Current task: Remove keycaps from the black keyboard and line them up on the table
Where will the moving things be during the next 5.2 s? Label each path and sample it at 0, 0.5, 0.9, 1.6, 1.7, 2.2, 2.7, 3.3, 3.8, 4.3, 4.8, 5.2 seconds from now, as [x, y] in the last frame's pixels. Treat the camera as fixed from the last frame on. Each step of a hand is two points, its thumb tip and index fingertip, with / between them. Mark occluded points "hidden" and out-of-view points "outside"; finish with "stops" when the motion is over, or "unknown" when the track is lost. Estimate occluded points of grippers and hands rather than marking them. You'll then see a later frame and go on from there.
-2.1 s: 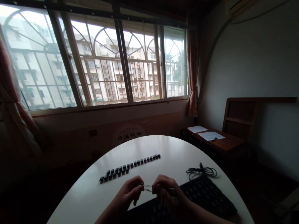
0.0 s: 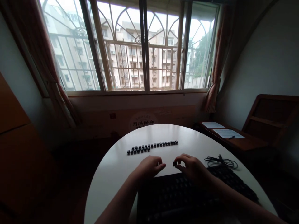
wire keycap puller: hidden hidden hidden hidden hidden hidden [189, 167] [190, 163] [187, 164] [186, 170] [187, 169] [186, 176]
black keycap: [174, 164] [160, 156] [153, 151] stops
left hand: [166, 166]/[162, 170] [158, 174]/[154, 178] [158, 175]/[152, 178] [159, 176]/[153, 179] [159, 176]/[153, 178] [158, 173]/[153, 176] [159, 168]/[153, 172] [163, 168]/[156, 173] [171, 168]/[161, 176] [177, 175]/[165, 179] stops
right hand: [177, 168]/[174, 165] [162, 156]/[161, 156] [155, 152]/[153, 149] [153, 150]/[152, 148] [153, 149]/[152, 147] [180, 160]/[176, 161] [188, 161]/[183, 166] [187, 164]/[186, 168] [184, 164]/[185, 169] [183, 169]/[182, 174] [183, 166]/[184, 172] [181, 175]/[182, 180]

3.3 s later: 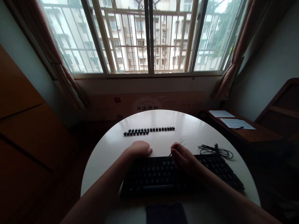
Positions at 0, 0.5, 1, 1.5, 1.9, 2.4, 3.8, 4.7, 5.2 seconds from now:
wire keycap puller: [176, 149] [173, 150] [172, 155] [173, 154] [170, 160] [178, 153] [171, 149] [170, 149] [171, 153]
left hand: [152, 150]/[146, 154] [158, 152]/[149, 157] [163, 158]/[153, 160] [163, 159]/[153, 160] [162, 159]/[153, 160] [161, 158]/[153, 160] [162, 143]/[161, 136] [160, 144]/[160, 136] [159, 142]/[159, 135]
right hand: [172, 150]/[172, 153] [170, 149]/[171, 154] [168, 153]/[167, 158] [169, 151]/[169, 157] [166, 158]/[166, 163] [173, 151]/[172, 156] [169, 149]/[165, 152] [169, 149]/[163, 150] [177, 147]/[169, 146]

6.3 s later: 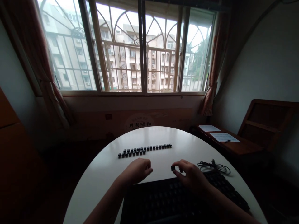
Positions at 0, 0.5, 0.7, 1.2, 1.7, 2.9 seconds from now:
black keycap: [173, 168] [164, 168] [153, 160] [146, 155] [147, 154] [147, 153]
left hand: [152, 171]/[149, 173] [151, 182]/[148, 182] stops
right hand: [176, 172]/[172, 168] [167, 171]/[166, 170] [156, 162]/[156, 161] [150, 157]/[147, 156] [151, 155]/[147, 155] [151, 153]/[149, 154]

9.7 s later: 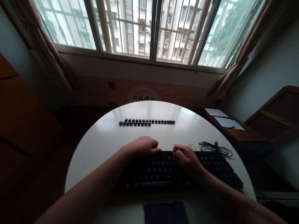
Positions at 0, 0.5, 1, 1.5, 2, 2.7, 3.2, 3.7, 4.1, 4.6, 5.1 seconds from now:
black keycap: hidden [168, 150] [165, 147] hidden hidden [167, 142] [157, 129] [154, 126] stops
left hand: [161, 152]/[153, 153] [164, 149]/[157, 149] [166, 148]/[163, 150] [166, 150]/[163, 150] [170, 153]/[165, 153] [156, 147]/[150, 148] [154, 149]/[147, 151] stops
right hand: [176, 154]/[177, 160] [178, 150]/[177, 155] [178, 152]/[179, 160] [181, 145]/[170, 139] [171, 152]/[166, 149] [168, 145]/[165, 142] [158, 131]/[156, 129] [154, 127]/[153, 126] [155, 127]/[153, 126] [153, 126]/[152, 125] [160, 121]/[159, 123]

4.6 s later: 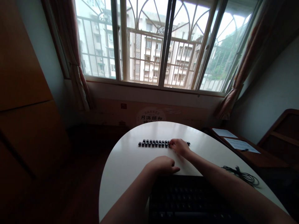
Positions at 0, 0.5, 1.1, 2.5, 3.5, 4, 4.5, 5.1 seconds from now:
wire keycap puller: hidden hidden [229, 164] [215, 172] [214, 171] [213, 177] [218, 170] [220, 182]
black keycap: hidden hidden hidden hidden hidden hidden [209, 175] [200, 172]
left hand: [180, 170]/[172, 173] [181, 170]/[173, 173] [181, 170]/[172, 172] [182, 170]/[173, 171] [182, 169]/[173, 171] [182, 169]/[173, 171] [181, 169]/[173, 171] [203, 177]/[195, 177]
right hand: [171, 146]/[170, 145] [181, 142]/[179, 143] [236, 152]/[220, 158] [209, 172]/[209, 176] [206, 174]/[207, 179] [207, 177]/[208, 182] [212, 170]/[213, 173] [215, 180]/[216, 187]

